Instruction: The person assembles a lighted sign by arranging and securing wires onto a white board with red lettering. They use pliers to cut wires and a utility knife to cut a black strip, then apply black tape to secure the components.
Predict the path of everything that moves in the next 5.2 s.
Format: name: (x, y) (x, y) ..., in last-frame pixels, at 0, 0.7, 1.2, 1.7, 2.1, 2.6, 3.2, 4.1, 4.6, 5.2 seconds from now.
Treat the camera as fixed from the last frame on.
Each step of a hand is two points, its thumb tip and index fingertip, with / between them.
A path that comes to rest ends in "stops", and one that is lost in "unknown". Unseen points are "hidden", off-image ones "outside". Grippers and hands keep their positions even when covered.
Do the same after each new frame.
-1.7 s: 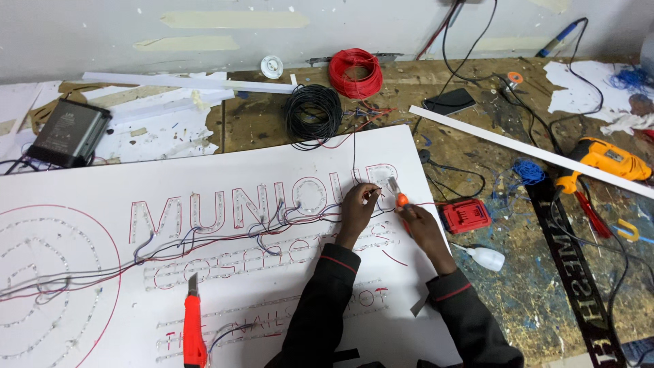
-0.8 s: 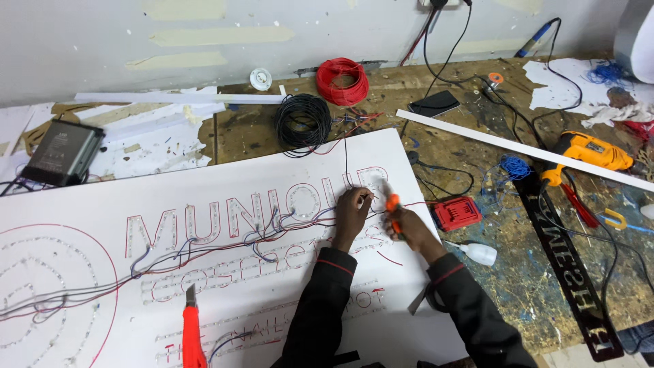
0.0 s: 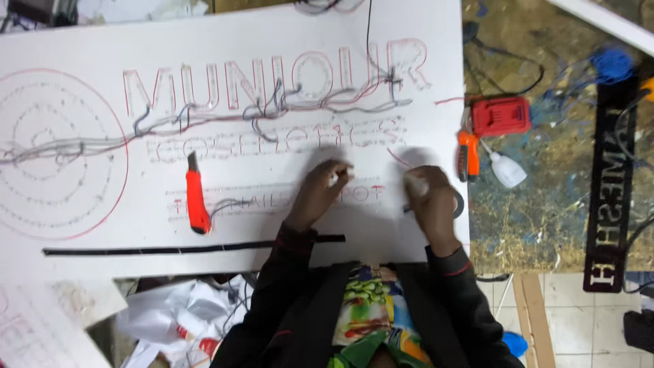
small piece of black tape: (333, 238) (340, 238) (340, 237) (341, 238) (342, 239) (343, 239) (342, 240) (348, 250) (391, 200) (379, 183)
left hand: (350, 177)/(352, 171) (345, 237)/(347, 235) (353, 243)/(343, 231) (342, 238)/(347, 230) (340, 238)/(349, 231) (338, 239)/(351, 233) (343, 241)/(346, 225) (352, 243)/(353, 246) (394, 195)/(389, 194) (379, 164)/(380, 146)
right hand: (407, 181)/(415, 173) (371, 209)/(371, 205) (373, 207)/(372, 204) (375, 210)/(374, 208) (377, 211)/(375, 210) (376, 208)/(375, 207) (376, 207)/(375, 207) (374, 206)/(364, 205) (398, 194)/(379, 210) (404, 203)/(385, 189)

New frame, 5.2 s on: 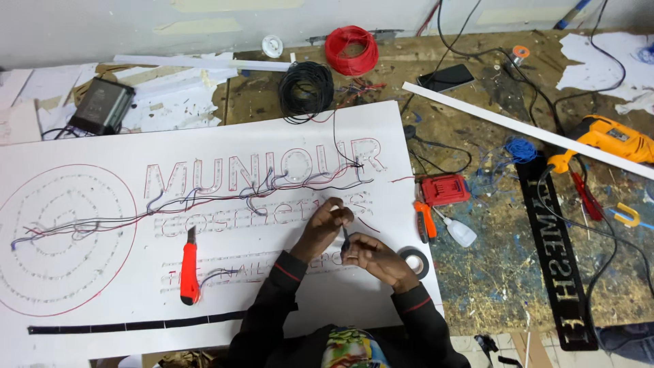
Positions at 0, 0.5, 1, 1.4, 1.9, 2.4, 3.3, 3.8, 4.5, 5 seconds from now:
small piece of black tape: (345, 237) (346, 233) (374, 188) (368, 165) (373, 166) (358, 175) (359, 172) (360, 175) (357, 179) (360, 174)
left hand: (343, 219)/(343, 206) (349, 224)/(352, 210) (360, 184)/(365, 175) (359, 174)/(364, 170) (359, 169)/(358, 167) (354, 173)/(356, 170) (356, 172)/(359, 160) (356, 168)/(361, 164) (355, 169)/(360, 169) (355, 173)/(358, 175)
right hand: (363, 247)/(348, 239) (358, 236)/(348, 238) (376, 188)/(374, 193) (369, 168)/(366, 171) (376, 169)/(371, 170) (363, 175)/(364, 175) (361, 174)/(360, 173) (361, 175)/(365, 172) (361, 177)/(364, 169) (360, 174)/(359, 171)

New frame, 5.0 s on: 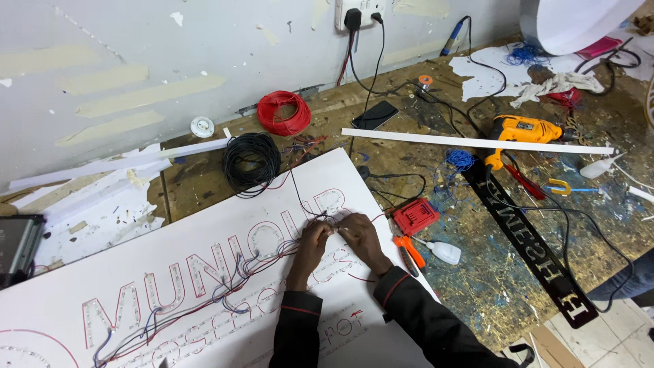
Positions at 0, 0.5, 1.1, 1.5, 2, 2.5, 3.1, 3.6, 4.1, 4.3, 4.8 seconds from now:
left hand: (331, 229)/(334, 229) (332, 226)/(331, 218) (329, 226)/(337, 222) (328, 224)/(334, 223) (328, 226)/(333, 228) (333, 229)/(338, 224) (334, 225)/(336, 217) (332, 224)/(338, 223) (329, 219)/(334, 215) stops
right hand: (336, 227)/(334, 225) (340, 216)/(340, 212) (340, 215)/(343, 217) (339, 223)/(339, 218) (335, 228)/(332, 224) (336, 217)/(337, 218) (337, 222)/(339, 222) (336, 226)/(340, 232) (334, 242)/(332, 249) (342, 236)/(341, 238) (339, 226)/(339, 226)

